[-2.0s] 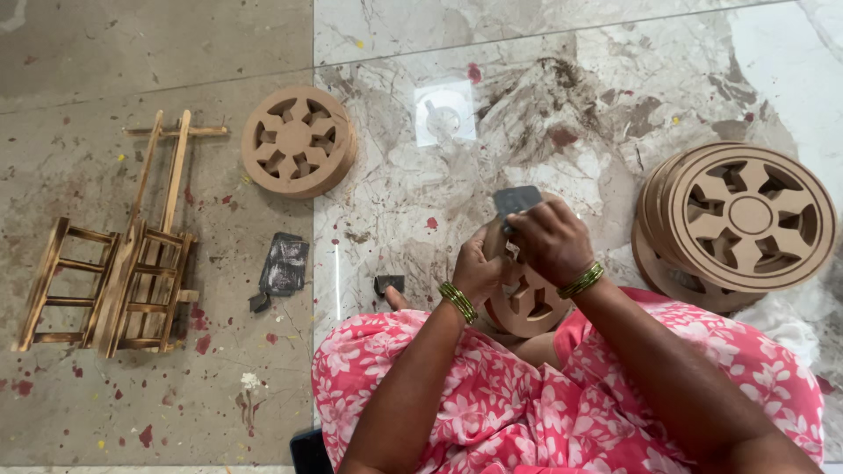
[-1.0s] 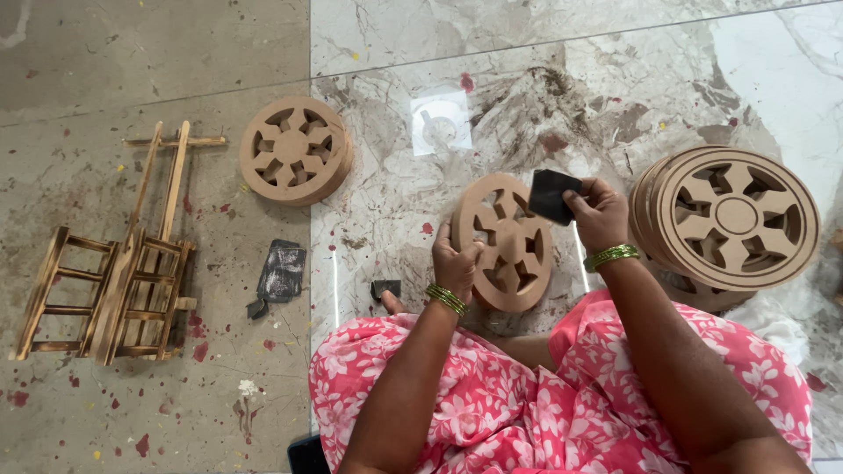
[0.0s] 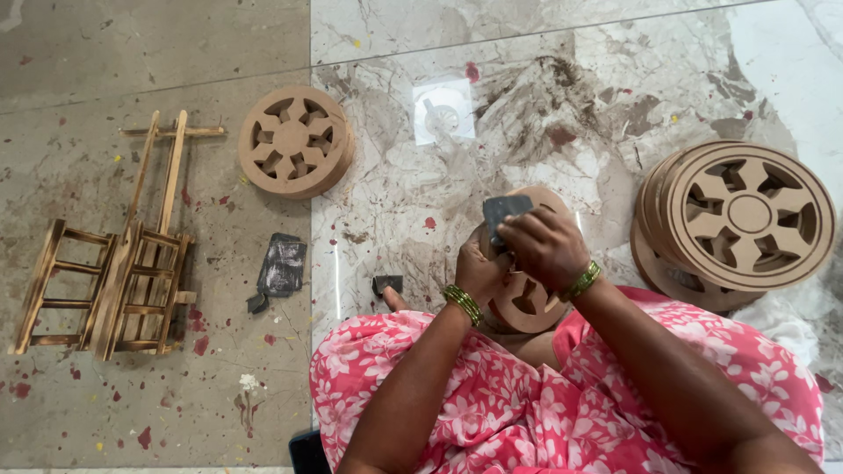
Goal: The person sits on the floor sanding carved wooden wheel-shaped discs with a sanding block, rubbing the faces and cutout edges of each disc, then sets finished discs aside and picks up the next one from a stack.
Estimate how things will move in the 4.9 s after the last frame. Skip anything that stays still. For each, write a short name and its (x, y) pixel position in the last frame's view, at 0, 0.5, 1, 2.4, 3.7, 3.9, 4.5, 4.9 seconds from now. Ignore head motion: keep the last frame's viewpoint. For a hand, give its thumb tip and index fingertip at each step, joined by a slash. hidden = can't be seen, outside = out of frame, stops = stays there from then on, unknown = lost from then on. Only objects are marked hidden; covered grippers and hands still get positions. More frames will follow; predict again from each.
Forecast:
carved wooden wheel disc: (531, 261) (531, 263) (534, 263) (505, 238) (504, 235) (502, 234) (495, 226) (514, 253)
dark gray folded sandpaper: (507, 216) (509, 224) (512, 224) (524, 227) (494, 243) (517, 247) (544, 230) (551, 208)
left hand: (513, 249)/(507, 226) (512, 251)/(507, 230) (517, 252)/(510, 229) (460, 212)/(472, 212) (450, 214)/(475, 213) (460, 210)/(474, 210) (458, 208)/(466, 204) (469, 211)/(475, 216)
right hand: (501, 239)/(501, 227) (512, 245)/(507, 236) (512, 249)/(508, 240) (520, 235)/(523, 230) (492, 268)/(494, 262) (520, 272)/(523, 260) (560, 234)/(560, 231) (564, 209)/(572, 203)

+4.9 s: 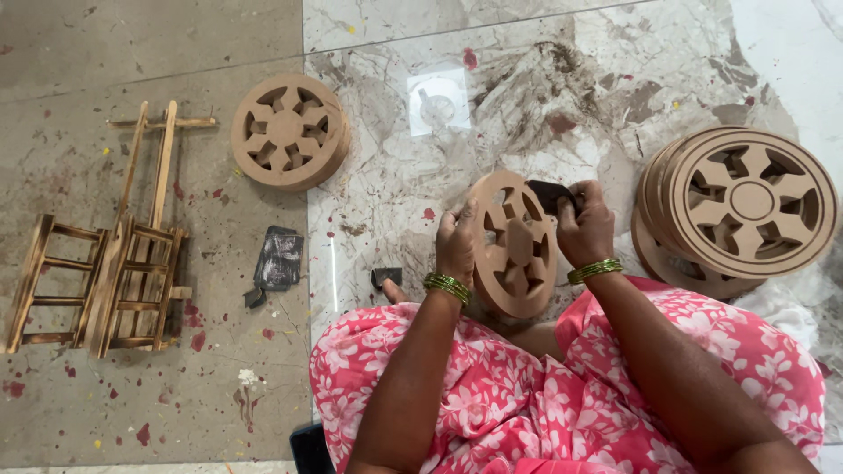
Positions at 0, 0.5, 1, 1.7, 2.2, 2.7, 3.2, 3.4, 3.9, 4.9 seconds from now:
carved wooden wheel disc: (514, 244) (507, 234) (514, 234) (509, 229) (511, 239) (523, 236) (511, 229) (503, 226) stops
dark gray folded sandpaper: (551, 198) (512, 216) (507, 215) (521, 213) (547, 197) (544, 197) (482, 243) (499, 228) (500, 233) (507, 226)
left hand: (468, 201)/(474, 206) (462, 211)/(483, 207) (474, 217)/(492, 207) (464, 207)/(480, 206) (476, 211)/(475, 210) (480, 209)/(489, 212) (453, 200)/(479, 202) (444, 207)/(468, 196) (444, 210)/(470, 200) (448, 209)/(475, 200)
right hand: (563, 199)/(571, 193) (515, 246)/(515, 210) (510, 248)/(506, 210) (534, 224)/(524, 211) (553, 199)/(552, 192) (553, 199)/(553, 192) (485, 263)/(483, 244) (498, 248)/(502, 225) (495, 260)/(497, 235) (495, 255)/(503, 231)

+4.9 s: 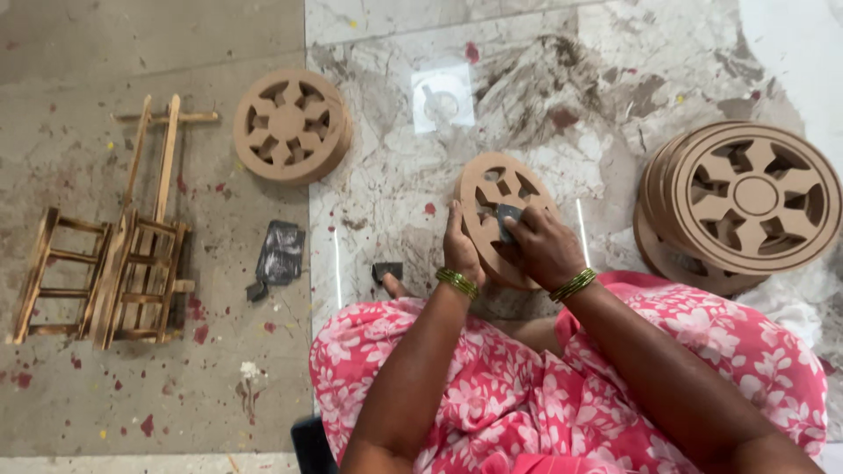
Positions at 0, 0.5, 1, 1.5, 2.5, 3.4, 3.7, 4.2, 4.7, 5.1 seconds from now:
carved wooden wheel disc: (508, 220) (510, 218) (514, 218) (517, 220) (485, 203) (505, 239) (506, 251) (516, 268) (527, 270) (529, 269)
dark gray folded sandpaper: (508, 221) (487, 246) (493, 237) (497, 218) (492, 251) (562, 196) (498, 201) (519, 212) (543, 204) (534, 214)
left hand: (450, 205)/(477, 195) (452, 201)/(485, 208) (465, 205)/(495, 207) (472, 206)/(502, 202) (435, 200)/(463, 193) (493, 214)/(484, 192) (493, 224)/(499, 191) (504, 240)/(509, 208) (522, 252)/(524, 217) (524, 252)/(524, 218)
right hand: (496, 251)/(504, 227) (493, 264)/(480, 243) (492, 263)/(491, 235) (494, 235)/(490, 217) (500, 271)/(493, 251) (566, 195)/(566, 182) (500, 223)/(495, 198) (516, 221)/(515, 185) (559, 149)/(558, 186) (545, 156)/(557, 194)

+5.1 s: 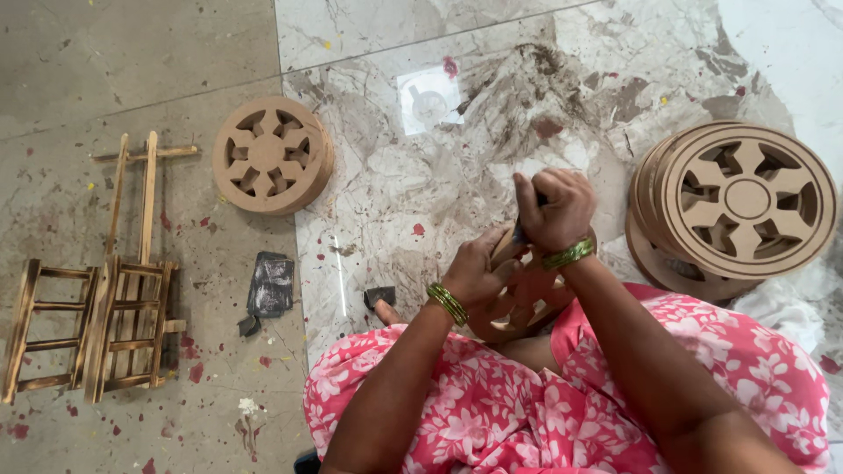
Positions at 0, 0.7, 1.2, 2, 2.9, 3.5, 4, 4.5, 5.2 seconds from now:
carved wooden wheel disc: (524, 280) (527, 275) (524, 279) (534, 274) (525, 263) (534, 274) (546, 273) stops
dark gray folded sandpaper: (526, 224) hidden hidden hidden (563, 196) (540, 214) hidden hidden hidden
left hand: (518, 264)/(516, 229) (519, 259)/(516, 220) (520, 258)/(518, 223) (525, 260)/(524, 224) (512, 253)/(506, 221) (516, 264)/(518, 233) (520, 270)/(524, 242) (530, 284)/(531, 237) (526, 286)/(520, 245)
right hand: (532, 165)/(548, 202) (565, 154)/(577, 192) (528, 177)/(524, 187) (586, 149)/(576, 156) (585, 157)/(570, 191) (546, 158)/(559, 191) (495, 198)/(523, 219) (480, 221)/(498, 235) (526, 167)/(528, 186)

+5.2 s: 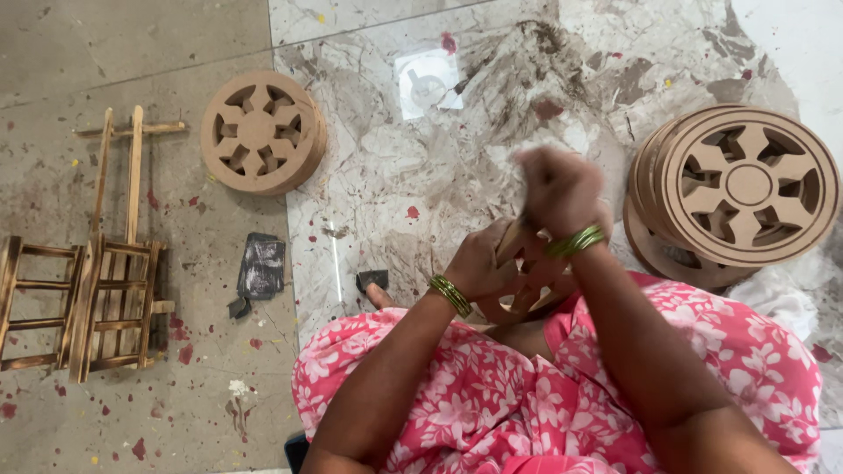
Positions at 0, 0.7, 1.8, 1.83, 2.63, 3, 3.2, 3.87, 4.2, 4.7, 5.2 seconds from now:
carved wooden wheel disc: (540, 261) (496, 217) (534, 241) (532, 244) (512, 244) (520, 245) (518, 244) (523, 243) (515, 242) (517, 240) (490, 228)
left hand: (521, 272)/(516, 231) (469, 214)/(460, 183) (532, 261)/(539, 200) (532, 263)/(537, 199) (495, 234)/(499, 194) (482, 214)/(500, 192) (465, 213)/(487, 191) (479, 214)/(491, 188) (468, 210)/(481, 187) (460, 207)/(478, 190) (438, 204)/(447, 182)
right hand: (524, 150)/(526, 170) (684, 151)/(628, 145) (555, 135)/(536, 131) (547, 150)/(529, 142) (533, 181)/(524, 161) (513, 179)/(515, 144) (484, 230)/(471, 186) (524, 174)/(534, 145) (504, 200)/(510, 158) (539, 179)/(539, 151) (482, 219)/(473, 186)

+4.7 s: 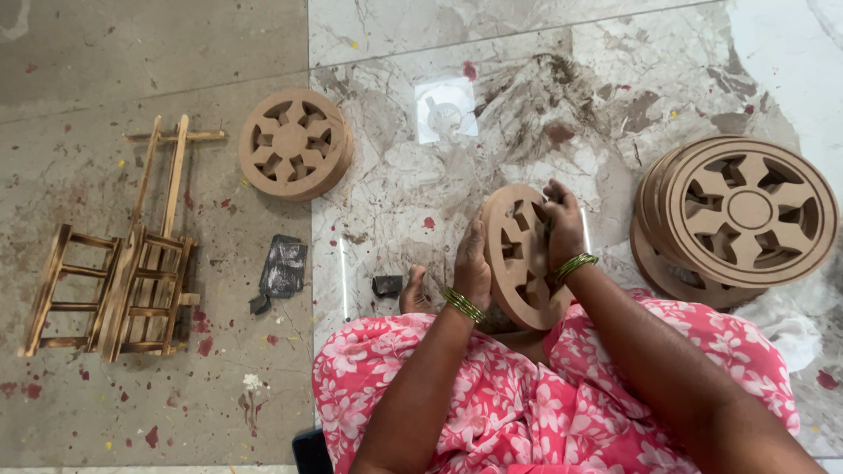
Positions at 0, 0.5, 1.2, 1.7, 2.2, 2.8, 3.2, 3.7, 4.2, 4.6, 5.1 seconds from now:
carved wooden wheel disc: (527, 257) (501, 243) (502, 241) (502, 239) (503, 237) (501, 242) (499, 243) (502, 242) stops
dark gray folded sandpaper: hidden hidden (501, 225) (499, 227) (516, 237) (506, 235) (504, 235) (512, 223) (513, 222) (521, 220) (525, 230)
left hand: (473, 221)/(491, 207) (452, 218)/(462, 198) (453, 216)/(462, 198) (454, 215)/(462, 193) (463, 210)/(469, 190) (458, 218)/(464, 200) (454, 220)/(460, 200) (453, 221)/(461, 202) (455, 220)/(461, 200) (462, 218)/(467, 198) (463, 218)/(469, 198)
right hand: (550, 200)/(551, 174) (493, 235)/(486, 204) (503, 243)/(501, 210) (506, 245)/(507, 213) (519, 276)/(517, 226) (516, 258)/(516, 252) (514, 254)/(516, 252) (519, 243)/(519, 241) (521, 239)/(522, 239) (524, 238)/(529, 240) (526, 251)/(535, 248)

